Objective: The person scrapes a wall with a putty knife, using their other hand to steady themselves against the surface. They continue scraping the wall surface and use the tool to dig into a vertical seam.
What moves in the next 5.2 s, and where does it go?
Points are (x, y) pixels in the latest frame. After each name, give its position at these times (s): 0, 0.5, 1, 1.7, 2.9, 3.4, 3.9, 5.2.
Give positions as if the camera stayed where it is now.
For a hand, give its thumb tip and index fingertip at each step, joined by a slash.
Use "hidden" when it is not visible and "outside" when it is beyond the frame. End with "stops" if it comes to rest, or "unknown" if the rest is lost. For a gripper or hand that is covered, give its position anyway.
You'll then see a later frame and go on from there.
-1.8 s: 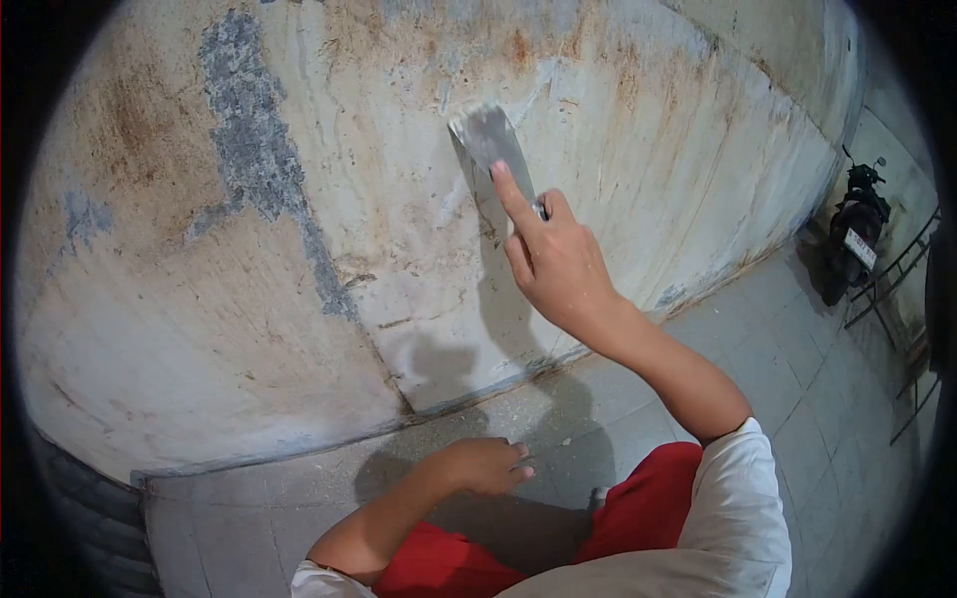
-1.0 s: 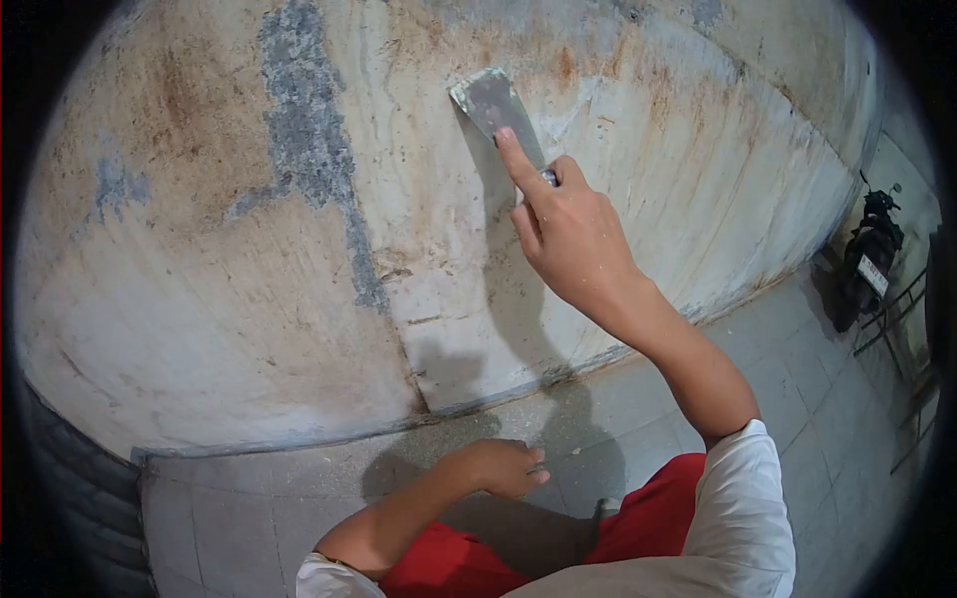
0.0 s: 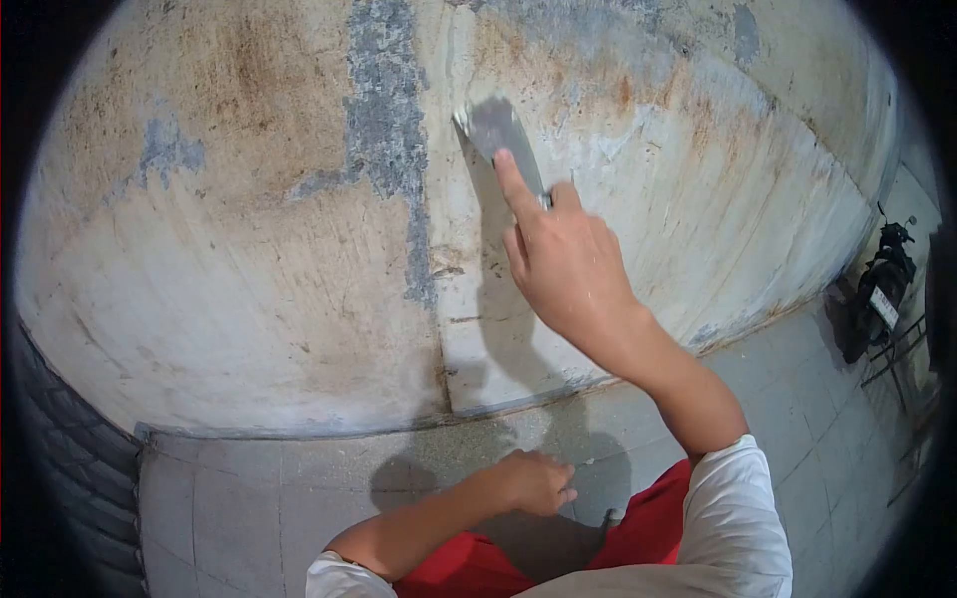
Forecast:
metal putty knife: (507, 157) (482, 196) (466, 172) (498, 332) (544, 309) (597, 269) (597, 288) (679, 216)
left hand: (572, 492)/(558, 476) (562, 537)/(534, 520) (561, 532)/(537, 515) (554, 528)/(532, 514) (560, 522)/(536, 509) (562, 509)/(535, 500) (560, 469)/(541, 451) (571, 482)/(554, 462)
right hand: (510, 229)/(506, 154) (474, 271)/(479, 198) (461, 263)/(463, 184) (494, 369)/(494, 321) (532, 345)/(550, 303) (570, 313)/(594, 273) (586, 318)/(609, 277) (674, 241)/(684, 204)

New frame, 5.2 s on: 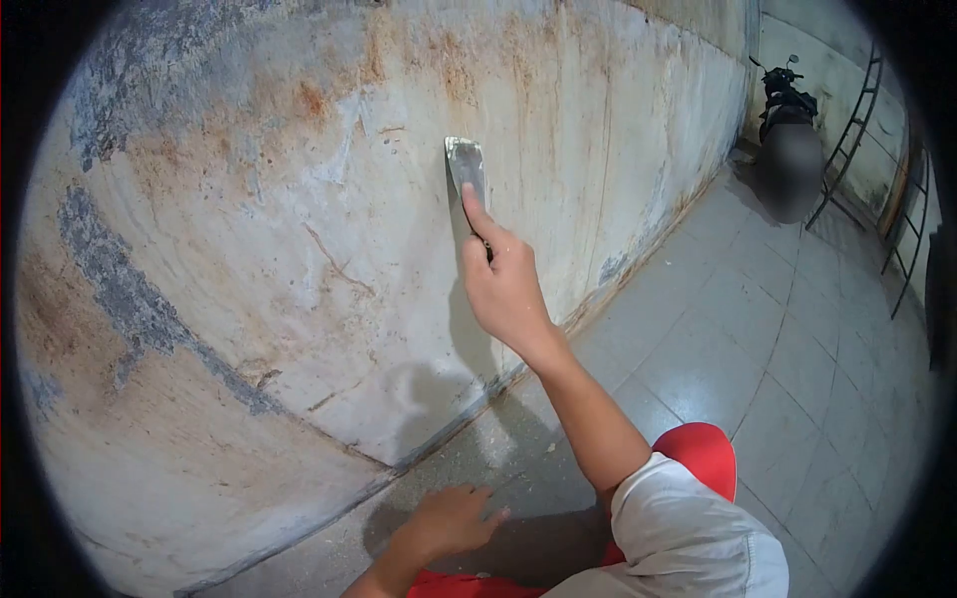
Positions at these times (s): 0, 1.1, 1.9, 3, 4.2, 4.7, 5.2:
metal putty knife: (471, 190) (592, 370) (571, 267) (607, 81) (607, 57) (577, 143) hidden
left hand: (505, 511)/(485, 493) (520, 489)/(505, 472) (522, 476)/(509, 460) (654, 385)/(634, 377) (646, 401)/(628, 393) (673, 346)/(656, 347) (808, 294)/(796, 285)
right hand: (475, 223)/(474, 171) (618, 397)/(588, 356) (589, 311)/(562, 267) (616, 110)/(605, 77) (621, 95)/(605, 62) (602, 183)/(582, 149) (633, 328)/(633, 327)

